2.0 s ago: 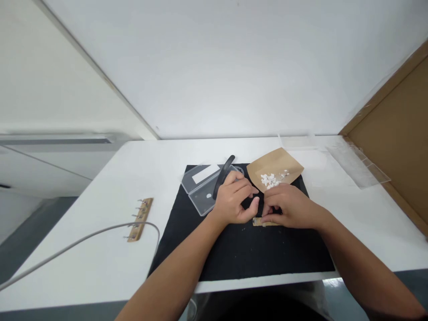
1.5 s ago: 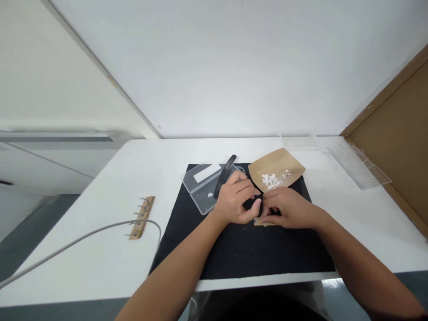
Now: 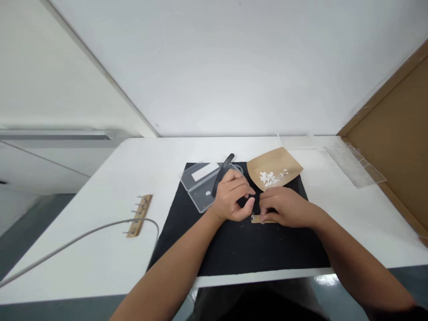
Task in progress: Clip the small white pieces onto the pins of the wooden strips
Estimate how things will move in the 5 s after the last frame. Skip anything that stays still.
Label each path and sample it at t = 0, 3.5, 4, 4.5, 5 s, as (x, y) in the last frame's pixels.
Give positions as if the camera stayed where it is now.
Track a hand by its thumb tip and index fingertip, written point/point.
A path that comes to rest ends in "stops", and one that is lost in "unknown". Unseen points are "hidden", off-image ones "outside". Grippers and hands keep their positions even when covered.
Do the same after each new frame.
left hand: (252, 197)/(256, 196) (257, 210)/(241, 213) (257, 201)/(247, 213) (262, 204)/(254, 212) (259, 200)/(268, 198)

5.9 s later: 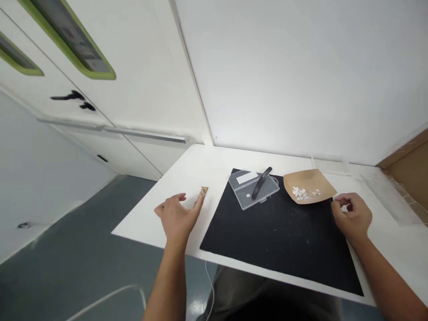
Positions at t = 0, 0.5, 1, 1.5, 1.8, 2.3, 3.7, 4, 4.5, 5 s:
wooden strip with metal pins: (199, 200) (200, 201) (273, 204) (308, 219) (307, 219) (306, 217) (301, 219) stops
left hand: (204, 197)/(188, 198) (201, 203)/(196, 206) (270, 210)/(264, 206) (306, 223)/(300, 215) (306, 229)/(301, 215) (298, 219)/(294, 218) (301, 220)/(301, 219) stops
right hand: (338, 202)/(338, 199) (337, 201)/(337, 198) (331, 201)/(332, 199) (321, 208)/(317, 205) (311, 219)/(308, 213) (308, 222)/(305, 215) (304, 218)/(306, 224) (303, 217)/(303, 217) stops

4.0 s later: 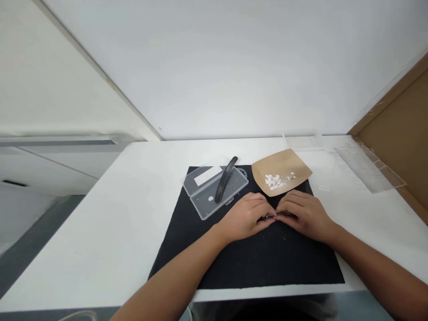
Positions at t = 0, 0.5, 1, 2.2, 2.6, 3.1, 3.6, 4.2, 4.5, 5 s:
right hand: (277, 215)/(277, 214) (278, 215)/(276, 214) (277, 215)/(280, 215) (279, 214)/(279, 217) (283, 209)/(286, 212) (297, 188)/(295, 189) (294, 182)/(292, 181) (283, 217)/(285, 216) stops

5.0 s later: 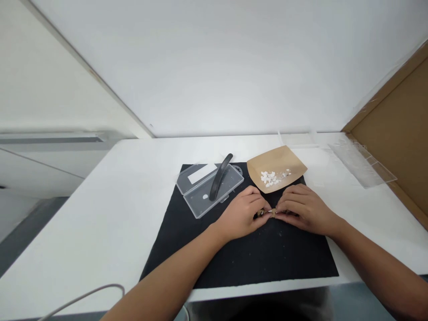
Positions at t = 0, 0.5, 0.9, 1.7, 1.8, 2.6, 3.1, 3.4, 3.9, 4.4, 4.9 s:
right hand: (279, 214)/(279, 213) (278, 211)/(281, 208) (280, 213)/(279, 207) (279, 212)/(276, 204) (279, 212)/(276, 205) (288, 212)/(288, 213) (288, 214)/(287, 211) (285, 211)/(286, 211) (283, 214)/(285, 214) (286, 208)/(283, 208) (292, 208)/(290, 207)

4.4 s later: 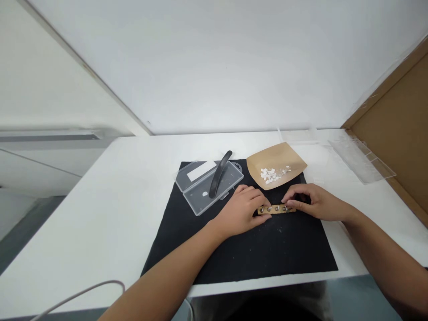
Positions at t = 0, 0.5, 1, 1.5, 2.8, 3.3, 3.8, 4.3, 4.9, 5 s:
left hand: (270, 216)/(269, 209) (271, 216)/(269, 209) (271, 215)/(270, 209) (270, 215)/(269, 209) (270, 211)/(266, 205) (274, 223)/(262, 206) (272, 224)/(262, 211) (273, 224)/(263, 210) (275, 229)/(263, 210) (275, 230)/(263, 211)
right hand: (286, 205)/(283, 204) (291, 205)/(290, 203) (291, 206)/(290, 207) (294, 187)/(290, 188) (315, 181)/(314, 179) (312, 184)/(314, 182) (310, 182)/(312, 184) (308, 183)/(311, 184) (310, 183)/(312, 186) (311, 182)/(313, 186)

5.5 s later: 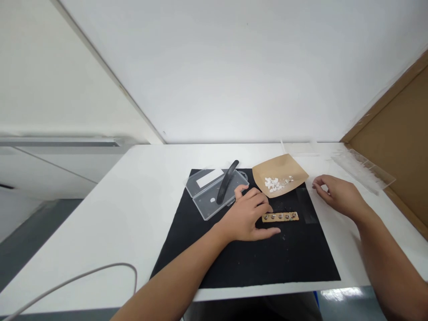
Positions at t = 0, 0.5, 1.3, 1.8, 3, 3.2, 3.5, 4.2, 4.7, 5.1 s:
wooden strip with metal pins: (280, 217) (281, 217) (280, 218) (280, 218) (277, 220) (274, 221) (273, 221) stops
left hand: (280, 231)/(271, 214) (282, 220)/(281, 214) (278, 213)/(278, 213) (280, 215)/(280, 214) (272, 223)/(271, 223) stops
right hand: (315, 186)/(316, 188) (284, 211)/(284, 213) (283, 217)/(280, 215) (283, 214)/(283, 217) (279, 216)/(280, 217) (278, 220)/(278, 221) (277, 220)/(276, 221) (276, 221)/(276, 222) (276, 219)/(276, 221) (275, 218)/(276, 220)

